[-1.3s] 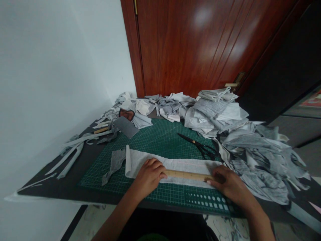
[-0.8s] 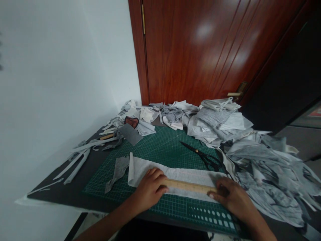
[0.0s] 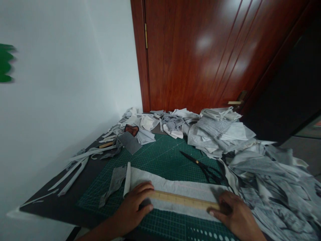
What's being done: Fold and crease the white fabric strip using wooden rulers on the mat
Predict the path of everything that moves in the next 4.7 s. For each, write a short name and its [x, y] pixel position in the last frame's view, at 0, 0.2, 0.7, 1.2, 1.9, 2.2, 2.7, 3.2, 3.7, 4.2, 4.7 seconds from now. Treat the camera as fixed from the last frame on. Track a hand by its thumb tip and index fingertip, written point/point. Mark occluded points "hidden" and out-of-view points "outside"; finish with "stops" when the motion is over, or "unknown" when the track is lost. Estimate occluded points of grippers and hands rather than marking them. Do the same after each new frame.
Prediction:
left hand: [149, 207]/[156, 193] [149, 204]/[156, 190] [146, 205]/[153, 187] [147, 204]/[152, 180] [150, 206]/[156, 186] [152, 202]/[159, 192] [152, 199]/[159, 193] stops
right hand: [210, 208]/[222, 210] [209, 208]/[222, 210] [210, 208]/[222, 211] [210, 208]/[221, 210] [210, 207]/[221, 210] [210, 206]/[222, 209] [210, 208]/[223, 209] [211, 208]/[223, 209] [212, 208]/[224, 210] [205, 210]/[210, 208] [206, 206]/[209, 203]

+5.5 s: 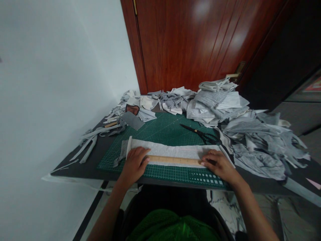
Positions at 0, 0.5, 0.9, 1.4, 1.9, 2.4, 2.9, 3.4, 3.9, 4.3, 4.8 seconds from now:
wooden ruler: [177, 161] [178, 162] [179, 163] [178, 163] [176, 163] [177, 162] [186, 161] [185, 155] [191, 143] stops
left hand: [146, 158]/[150, 153] [167, 168]/[170, 158] [172, 164]/[175, 163] [171, 164]/[175, 164] [150, 155]/[148, 147] [143, 153]/[137, 148] [123, 152]/[121, 145] [157, 163]/[159, 157] [171, 156]/[172, 147] [171, 158]/[171, 150] [176, 167]/[179, 161]
right hand: [201, 162]/[202, 164] [200, 163]/[200, 164] [215, 160]/[214, 161] [217, 158]/[216, 159] [204, 160]/[203, 162] [204, 163]/[208, 160] [210, 163]/[214, 162] [207, 162]/[216, 164] [224, 147]/[222, 148] [224, 141]/[221, 137] [209, 144]/[209, 138]

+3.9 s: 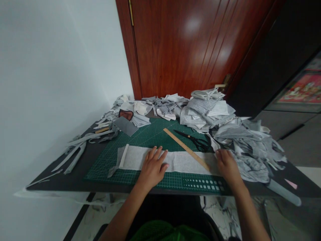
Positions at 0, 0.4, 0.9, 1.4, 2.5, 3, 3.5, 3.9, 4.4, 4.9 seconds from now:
black scissors: [192, 139] [192, 139] [194, 139] [200, 140] hidden [171, 201] [170, 199] [169, 197] [169, 196] [168, 193]
left hand: [166, 163]/[167, 154] [166, 165]/[166, 157] [171, 174]/[173, 168] [169, 172]/[171, 167] [162, 170]/[165, 160] stops
right hand: [216, 153]/[214, 153] [215, 147]/[212, 142] [202, 149]/[202, 144] [207, 140]/[204, 144] unknown

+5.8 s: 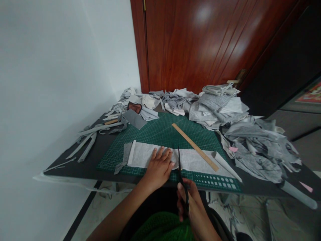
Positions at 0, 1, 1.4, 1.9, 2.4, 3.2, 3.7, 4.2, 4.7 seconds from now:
white fabric strip: [176, 159] [176, 159] [176, 159] [176, 159] [164, 156] [190, 159] stops
black scissors: [181, 175] [205, 151] [208, 136] stops
white fabric offcut: hidden [206, 162] [206, 162] [211, 157] [246, 131] [246, 151] stops
gray fabric scrap: [125, 156] [125, 156] [125, 156] [125, 156] [125, 156] [140, 144] [83, 171] [83, 172] hidden
left hand: [173, 163]/[174, 153] [174, 166]/[174, 152] [175, 167]/[174, 153] [183, 171]/[182, 154] [191, 171]/[192, 156] [155, 153]/[154, 143] [123, 155]/[114, 145] [145, 151]/[135, 142] [153, 160]/[154, 146]
right hand: [179, 182]/[180, 182] [211, 167]/[210, 156] [217, 144]/[211, 139] [223, 149]/[218, 148] [270, 123]/[274, 123] [194, 162]/[192, 164] [195, 162]/[192, 160] [190, 164]/[187, 157] [190, 164]/[184, 156]

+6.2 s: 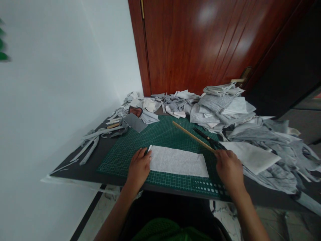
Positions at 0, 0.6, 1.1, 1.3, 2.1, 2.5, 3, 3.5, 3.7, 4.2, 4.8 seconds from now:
wooden ruler: [199, 141] [180, 159] [179, 162] [177, 166] [176, 168] [175, 169] [179, 171] [177, 171] [176, 171] [176, 167] [177, 168]
left hand: [148, 158]/[152, 152] [145, 159]/[149, 153] [141, 156]/[145, 151] [139, 156]/[145, 152] [151, 167]/[154, 166] [146, 168]/[149, 167] [151, 167]/[155, 166] [145, 167]/[149, 166] [145, 166]/[149, 165] [145, 163]/[149, 165] [145, 163]/[151, 162]
right hand: [217, 155]/[214, 153] [207, 162]/[198, 159] [190, 165]/[185, 161] [189, 169]/[179, 163] [193, 173]/[190, 168] [201, 170]/[196, 170] [212, 175]/[204, 174] unknown

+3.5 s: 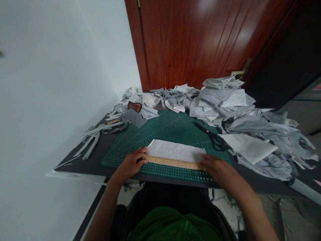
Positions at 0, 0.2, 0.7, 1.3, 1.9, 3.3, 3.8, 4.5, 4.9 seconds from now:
left hand: [146, 160]/[150, 159] [146, 160]/[150, 159] [146, 156]/[150, 159] [146, 156]/[151, 156] [142, 156]/[146, 152] [144, 159]/[146, 156] [160, 158]/[161, 153] [163, 154]/[157, 142] [149, 150]/[151, 142]

